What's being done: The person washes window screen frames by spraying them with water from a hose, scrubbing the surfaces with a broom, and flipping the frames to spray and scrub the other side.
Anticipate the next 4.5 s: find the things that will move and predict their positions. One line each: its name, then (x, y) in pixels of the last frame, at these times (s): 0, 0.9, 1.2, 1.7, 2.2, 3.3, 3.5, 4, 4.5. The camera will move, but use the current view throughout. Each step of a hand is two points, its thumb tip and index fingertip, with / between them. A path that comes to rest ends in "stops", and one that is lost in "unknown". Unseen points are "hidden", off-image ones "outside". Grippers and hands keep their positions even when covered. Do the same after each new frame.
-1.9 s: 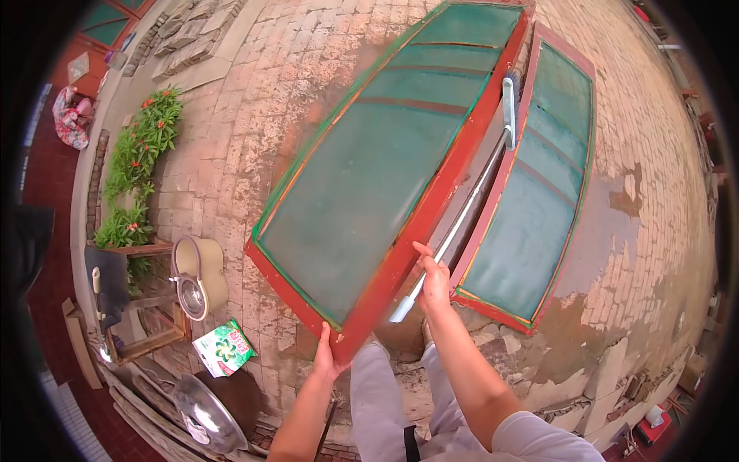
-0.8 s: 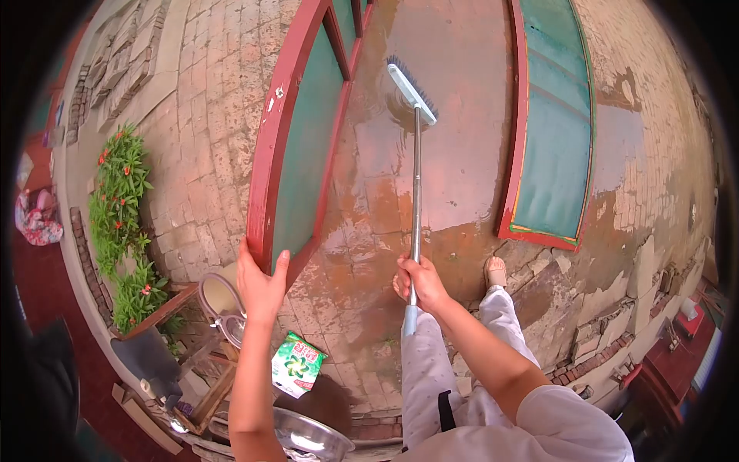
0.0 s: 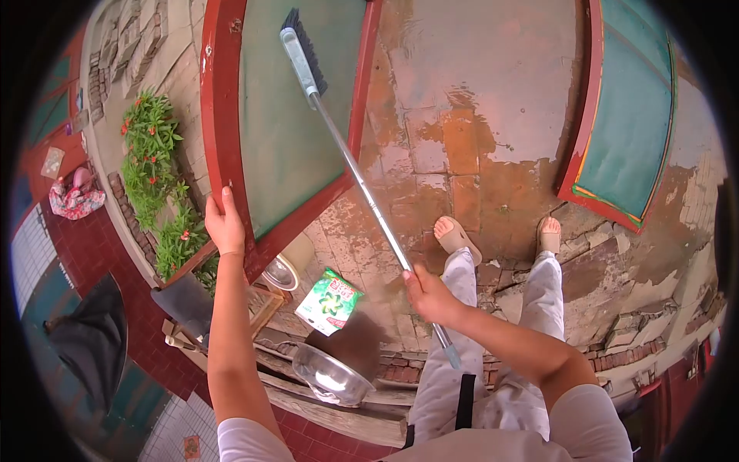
red-framed green screen door: (303, 58) (302, 56) (295, 58) (290, 71) outside hidden hidden hidden hidden
blue broom with metal handle: (354, 171) (364, 273) (432, 182) (354, 299) (478, 227) outside hidden hidden hidden
left hand: (225, 189)/(226, 191) (224, 189)/(227, 190) (208, 196)/(224, 191) (189, 206)/(208, 191) (213, 192)/(205, 186) (180, 32)/(166, 38) outside outside outside
right hand: (409, 278)/(413, 288) (463, 357)/(468, 357) (508, 318)/(509, 327) (469, 382)/(477, 376) (535, 360)/(540, 364) (653, 99)/(646, 148) (629, 7)/(627, 49) unknown

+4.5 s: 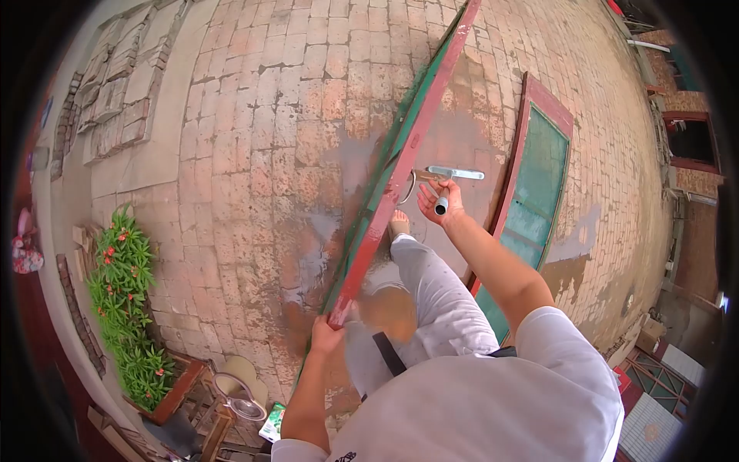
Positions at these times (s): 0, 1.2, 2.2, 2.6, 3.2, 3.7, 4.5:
red-framed green screen door: (393, 185) (441, 165) (491, 142) (494, 173) (471, 243) (413, 265) (357, 288)
blue broom with metal handle: (447, 188) (526, 168) (569, 149) (518, 183) (449, 283) (388, 329) (290, 324)
left hand: (344, 327)/(335, 315) (364, 328)/(351, 310) outside outside (483, 74)/(490, 84) (449, 159)/(458, 164) (322, 142)/(345, 124)
right hand: (440, 182)/(429, 179) (514, 139)/(513, 144) (569, 130)/(562, 129) (527, 177)/(522, 175) (465, 283)/(466, 275) (404, 330)/(408, 326) (303, 325)/(303, 322)

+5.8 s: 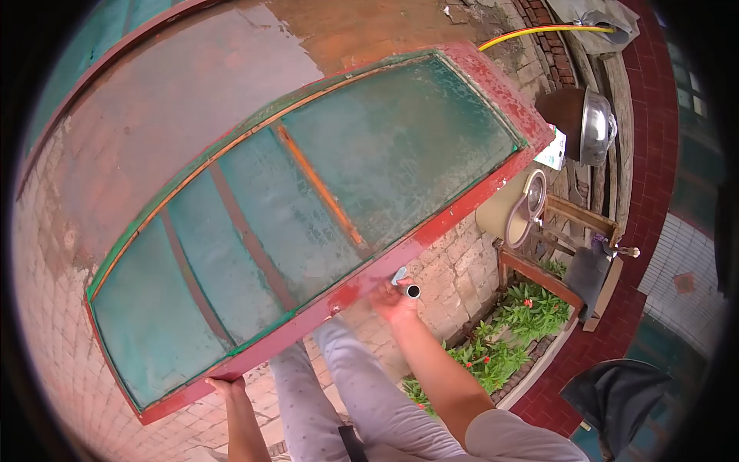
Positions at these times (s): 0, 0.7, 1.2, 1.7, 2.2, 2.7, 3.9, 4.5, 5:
red-framed green screen door: (300, 208) (308, 166) (301, 170) (300, 163) (490, 74) stops
blue broom with metal handle: (406, 284) (426, 327) (425, 317) (426, 330) (442, 336) (470, 258) (534, 121) (521, 79) (507, 53)
left hand: (204, 379)/(212, 361) (234, 308)/(242, 295) (235, 291)/(248, 284) (231, 310)/(239, 310) (180, 392)/(180, 391) (282, 436)/(276, 429) unknown
right hand: (401, 280)/(388, 277) (421, 377)/(417, 371) (419, 374)/(419, 371) (429, 387)/(426, 384) (479, 429)/(477, 432) (578, 331)/(577, 338) (627, 77)/(625, 71) (613, 44)/(619, 42) (604, 37)/(609, 35)

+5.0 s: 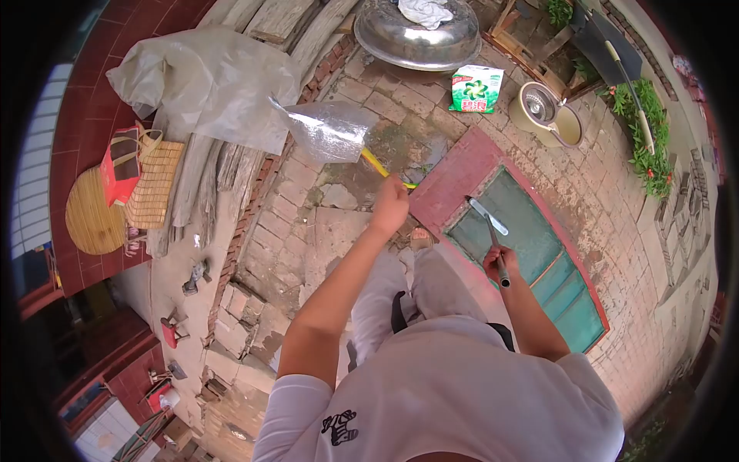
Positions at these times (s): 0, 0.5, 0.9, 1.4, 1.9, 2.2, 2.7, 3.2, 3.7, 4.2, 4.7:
blue broom with metal handle: (493, 237) (448, 259) (423, 284) (414, 294) (433, 250) (423, 217) (440, 216) stops
yellow garden hose: (379, 166) (379, 166) (379, 166) (386, 159) (452, 174) (435, 195) (406, 195) (387, 202) (430, 219) (471, 231) (474, 233)
red tap handle: hidden hidden hidden (340, 134) (340, 134) (340, 134) (340, 134) (338, 134) (308, 119) hidden hidden
left hand: (397, 187)/(394, 176) (377, 174)/(381, 163) (389, 181)/(387, 174) (403, 159)/(395, 158) (464, 183)/(459, 178) (450, 206)/(445, 200) (445, 221)/(449, 215) (350, 140)/(353, 131) (325, 120)/(312, 113) (458, 209)/(454, 205) (505, 265)/(497, 264)
right hand: (497, 244)/(499, 249) (446, 263)/(438, 262) (419, 285)/(408, 284) (426, 295)/(417, 293) (450, 250)/(445, 251) (429, 222)/(425, 217) (487, 249)/(480, 245) (479, 261)/(473, 256) (492, 263)/(487, 258) (509, 269)/(505, 264) (507, 266)/(504, 258)

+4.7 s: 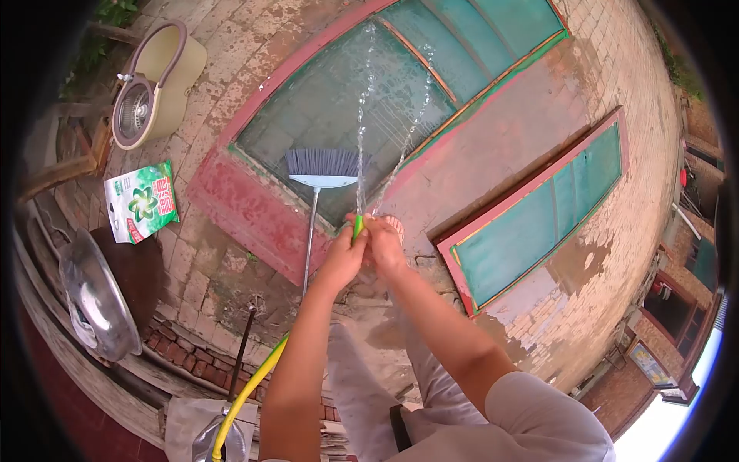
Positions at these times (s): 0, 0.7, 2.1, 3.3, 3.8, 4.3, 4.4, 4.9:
blue broom with metal handle: (312, 225) (317, 204) (400, 151) (417, 121) (324, 176) (299, 207) (289, 194) (329, 170)
yellow garden hose: (283, 346) (283, 292) (270, 289) (253, 296) (252, 341) (253, 359) (254, 358) (270, 348)
left hand: (363, 230)/(364, 236) (320, 216)/(326, 220) (295, 193)/(304, 200) (251, 192)/(261, 196) (232, 227)/(241, 225) (222, 249)/(229, 247) (223, 249)/(231, 248) (258, 242)/(270, 241)
right hand: (368, 218)/(351, 223) (298, 250)/(297, 252) (388, 135)/(384, 138) (385, 79)/(380, 89) (283, 176)/(290, 183) (252, 218)/(265, 220) (236, 207)/(248, 209) (267, 181)/(276, 184)

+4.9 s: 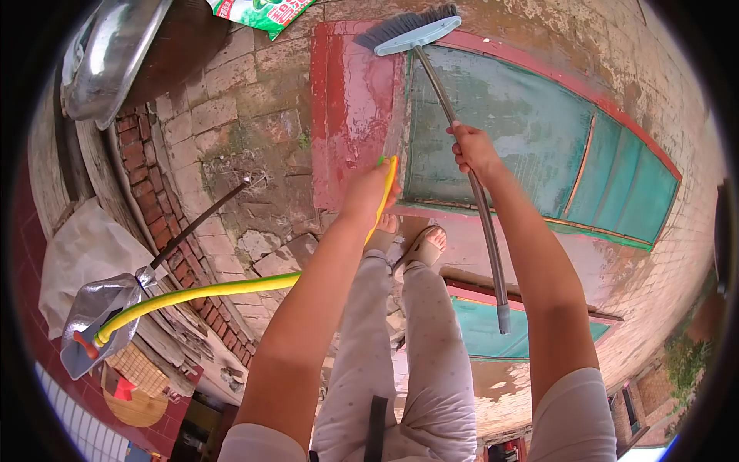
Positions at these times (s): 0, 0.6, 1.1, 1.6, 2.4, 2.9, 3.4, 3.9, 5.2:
blue broom with metal handle: (468, 162) (460, 194) (418, 222) (440, 261) (444, 251) (499, 325) (414, 323) (473, 320) (566, 272)
yellow garden hose: (283, 281) (298, 315) (283, 317) (296, 311) (293, 316) (319, 316) (319, 321) (313, 311) (414, 314)
left hand: (385, 162)/(397, 173) (373, 212)/(383, 223) (353, 226)/(362, 234) (388, 237)/(392, 250) (396, 232)/(399, 244) (445, 274)/(435, 283) (441, 271)/(431, 282) (434, 262)/(424, 273) (496, 226)/(486, 241)
right hand: (454, 124)/(448, 132) (445, 167)/(444, 180) (414, 223)/(419, 226) (451, 289)/(451, 288) (447, 230)/(441, 232) (500, 323)/(495, 322) (418, 329)/(413, 326) (474, 319)/(465, 319) (574, 256)/(564, 258)

